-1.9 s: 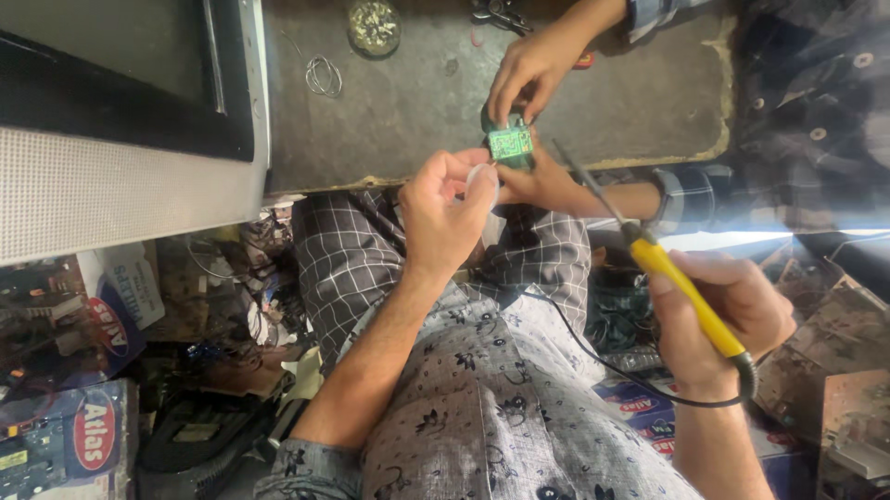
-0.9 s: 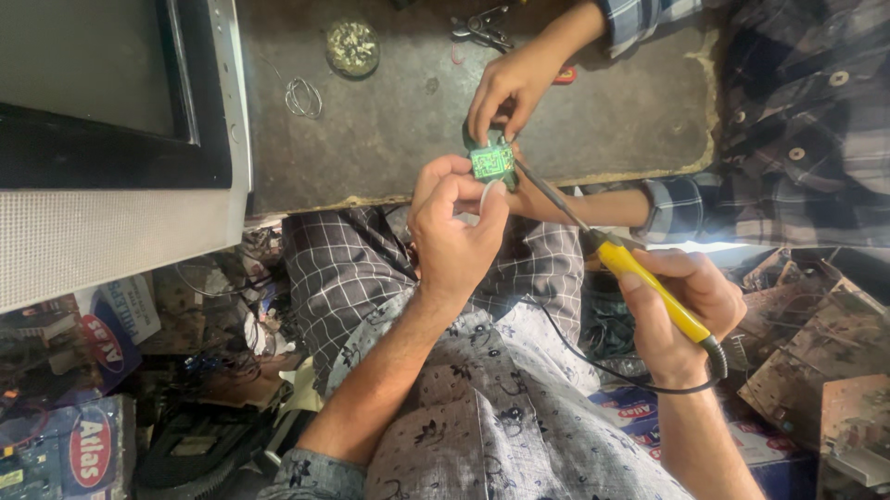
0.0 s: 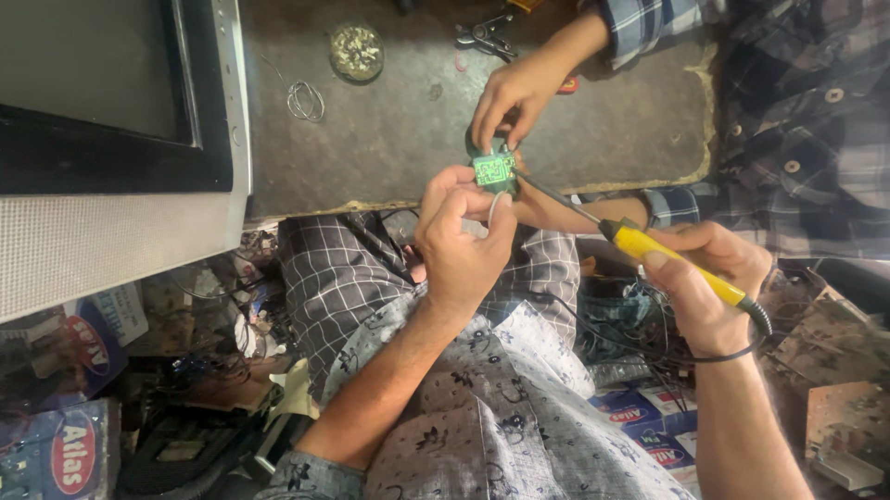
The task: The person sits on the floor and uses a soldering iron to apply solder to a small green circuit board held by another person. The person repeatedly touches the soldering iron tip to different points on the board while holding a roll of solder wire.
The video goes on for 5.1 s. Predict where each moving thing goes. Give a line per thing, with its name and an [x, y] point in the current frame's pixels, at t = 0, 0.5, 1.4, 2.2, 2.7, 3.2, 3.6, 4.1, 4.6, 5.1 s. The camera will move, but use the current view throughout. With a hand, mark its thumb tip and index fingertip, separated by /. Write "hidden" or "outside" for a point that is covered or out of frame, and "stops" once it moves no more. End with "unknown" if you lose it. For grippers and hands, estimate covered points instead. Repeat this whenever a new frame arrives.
yellow soldering iron: [634, 243] [638, 240] [636, 241] [639, 313] [642, 334] [647, 295] [620, 274] [610, 269] [610, 267] [620, 253]
white roll of solder wire: [491, 215] [490, 215] [491, 216] [395, 278] [175, 443] [483, 221] [487, 222] [480, 222] [476, 222] [472, 224]
left hand: [504, 198]/[488, 204] [505, 199]/[491, 205] [502, 202]/[488, 208] [390, 275]/[387, 268] [186, 416]/[179, 418] [473, 212]/[466, 208] [483, 203]/[475, 211] [486, 198]/[477, 208] stops
right hand: [661, 256]/[655, 240] [662, 252]/[661, 242] [660, 249]/[658, 240] [670, 327]/[668, 312] [664, 360]/[667, 340] [661, 307]/[676, 302] [638, 283]/[646, 278] [625, 278]/[635, 269] [627, 273]/[635, 266] [640, 266]/[640, 258]

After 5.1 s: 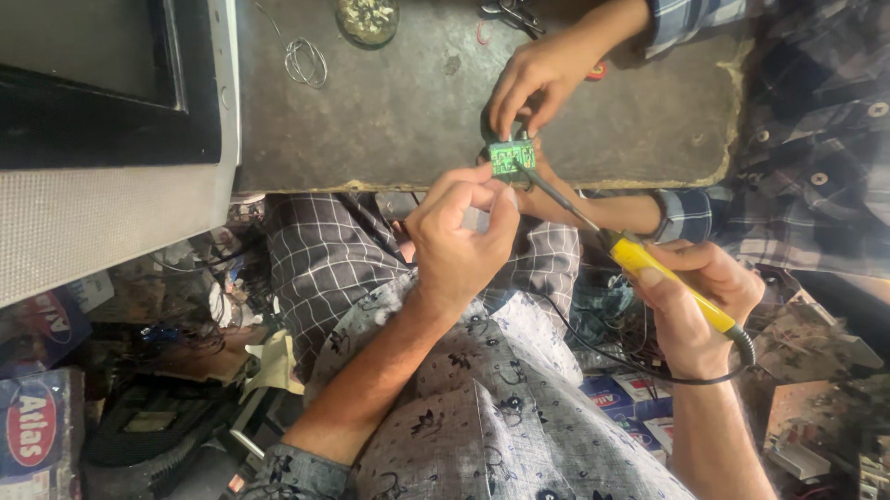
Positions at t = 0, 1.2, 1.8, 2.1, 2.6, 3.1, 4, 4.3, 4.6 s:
yellow soldering iron: [630, 256] [627, 262] [628, 260] [626, 264] [629, 264] [645, 267] [644, 244] stops
right hand: [650, 271]/[650, 262] [645, 274]/[648, 268] [647, 270]/[655, 264] [643, 277]/[653, 262] [650, 276]/[657, 264] [666, 280]/[672, 273] [671, 257]/[669, 253] stops

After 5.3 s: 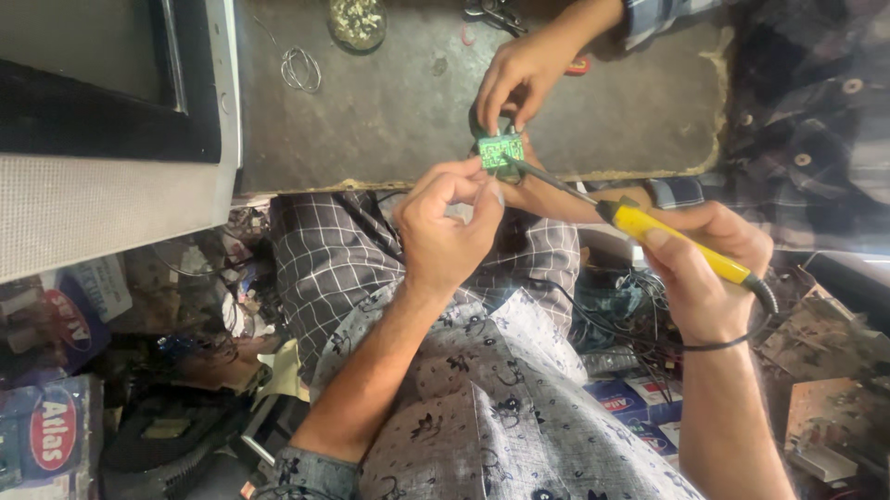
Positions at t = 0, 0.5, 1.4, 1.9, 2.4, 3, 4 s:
yellow soldering iron: [633, 222] [626, 225] [634, 341] [685, 290] [635, 259] [629, 260] [630, 245]
white roll of solder wire: [469, 208] [479, 201] [454, 227] [441, 240] [488, 205] [486, 206] [488, 212]
left hand: [488, 187]/[475, 197] [480, 191]/[468, 200] [175, 416]/[161, 423] [416, 247]/[413, 235] [496, 194]/[479, 201] [505, 184]/[488, 194] [511, 184]/[494, 197]
right hand: [662, 233]/[656, 227] [649, 235]/[644, 229] [663, 355]/[663, 335] [701, 303]/[718, 293] [657, 272]/[662, 265] [651, 271]/[655, 266] [654, 257]/[652, 246]

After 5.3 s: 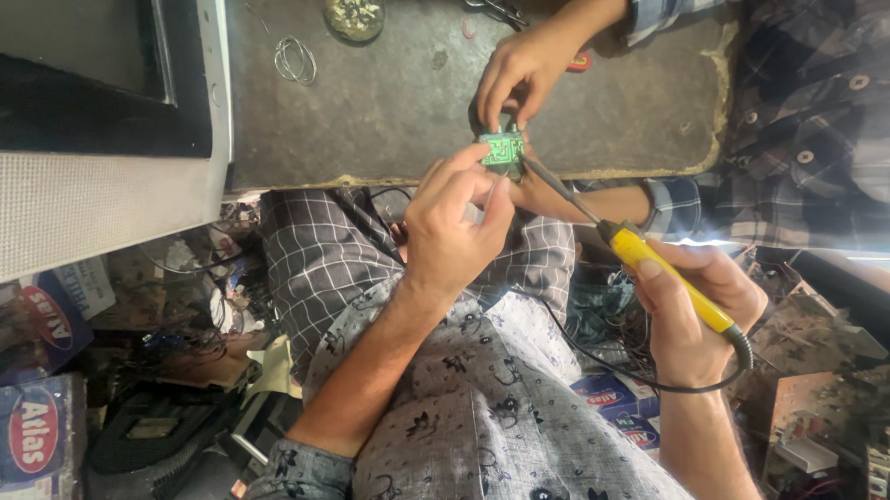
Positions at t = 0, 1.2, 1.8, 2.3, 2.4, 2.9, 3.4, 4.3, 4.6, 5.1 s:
yellow soldering iron: [629, 247] [621, 249] [637, 345] [655, 323] [674, 317] [635, 270] [615, 259] [621, 249] stops
white roll of solder wire: [481, 210] [476, 208] [217, 393] [286, 297] [387, 266] [495, 201] [484, 204] [480, 206] [475, 207] [472, 210]
left hand: [502, 182]/[489, 191] [488, 185]/[472, 193] [256, 367]/[255, 355] [264, 306]/[258, 302] [361, 269]/[361, 266] [496, 188]/[482, 194] [500, 180]/[484, 190] [498, 182]/[485, 190] [500, 180]/[483, 189] [485, 198]/[474, 194]
right hand: [653, 260]/[653, 246] [638, 258]/[647, 246] [669, 370]/[666, 349] [675, 341]/[692, 328] [689, 337]/[708, 324] [655, 281]/[661, 276] [635, 266]/[640, 261] [644, 262]/[645, 252] stops

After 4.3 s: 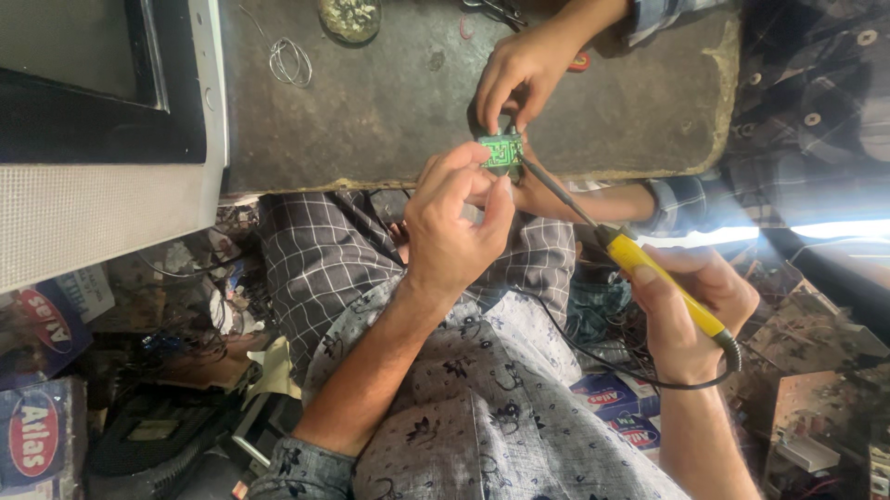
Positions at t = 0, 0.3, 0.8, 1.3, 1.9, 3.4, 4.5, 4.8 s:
yellow soldering iron: [626, 253] [631, 250] [628, 252] [657, 356] [686, 341] [622, 269] [637, 236] [639, 231]
white roll of solder wire: [481, 210] [476, 211] [473, 214] [214, 450] [340, 166] [488, 206] [472, 211] [479, 211]
left hand: [500, 185]/[486, 193] [502, 184]/[485, 192] [486, 201]/[475, 198] [248, 397]/[249, 380] [322, 182]/[311, 153] [492, 183]/[484, 187] [495, 187]/[482, 195] [499, 188]/[487, 197]
right hand: [650, 266]/[650, 255] [656, 261]/[655, 253] [652, 261]/[654, 260] [694, 379]/[690, 360] [710, 361]/[723, 350] [641, 275]/[650, 268] [661, 246]/[659, 237] [665, 244]/[666, 226]

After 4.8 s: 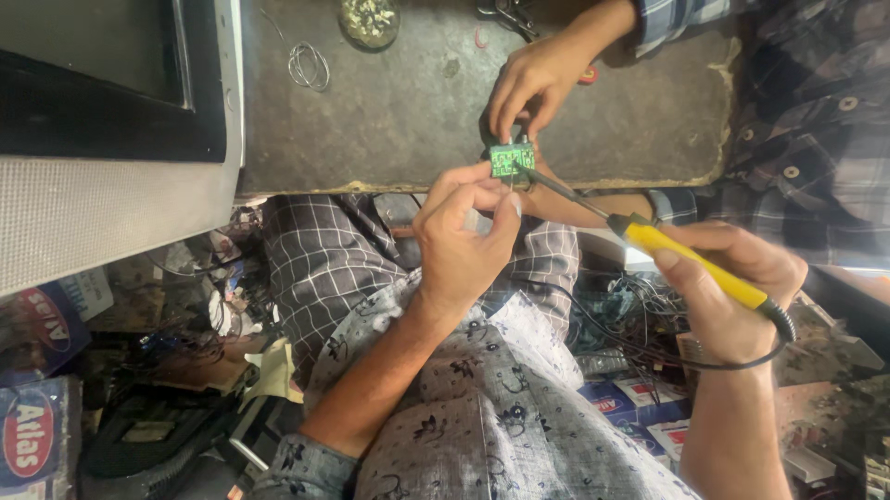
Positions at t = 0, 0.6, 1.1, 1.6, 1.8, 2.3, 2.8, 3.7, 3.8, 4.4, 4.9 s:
yellow soldering iron: [644, 239] [646, 243] [639, 244] [667, 343] [649, 376] [683, 309] [634, 266] [623, 254] [626, 253] [633, 245] [635, 249]
white roll of solder wire: [491, 217] [493, 216] [492, 215] [354, 345] [387, 318] [453, 263] [502, 210] [497, 211] [497, 211] [490, 216] [490, 217]
left hand: [511, 195]/[499, 203] [510, 193]/[498, 201] [507, 193]/[494, 201] [371, 335]/[370, 318] [109, 486]/[101, 483] [445, 252]/[442, 242] [505, 193]/[496, 196] [510, 189]/[498, 195] stops
right hand: [669, 252]/[670, 235] [670, 255]/[671, 241] [660, 255]/[664, 245] [695, 360]/[695, 346] [681, 387]/[679, 364] [698, 322]/[721, 311] [654, 275]/[660, 272] [646, 265]/[645, 259] [651, 264]/[649, 256] [658, 260]/[653, 261] [660, 258]/[658, 256]

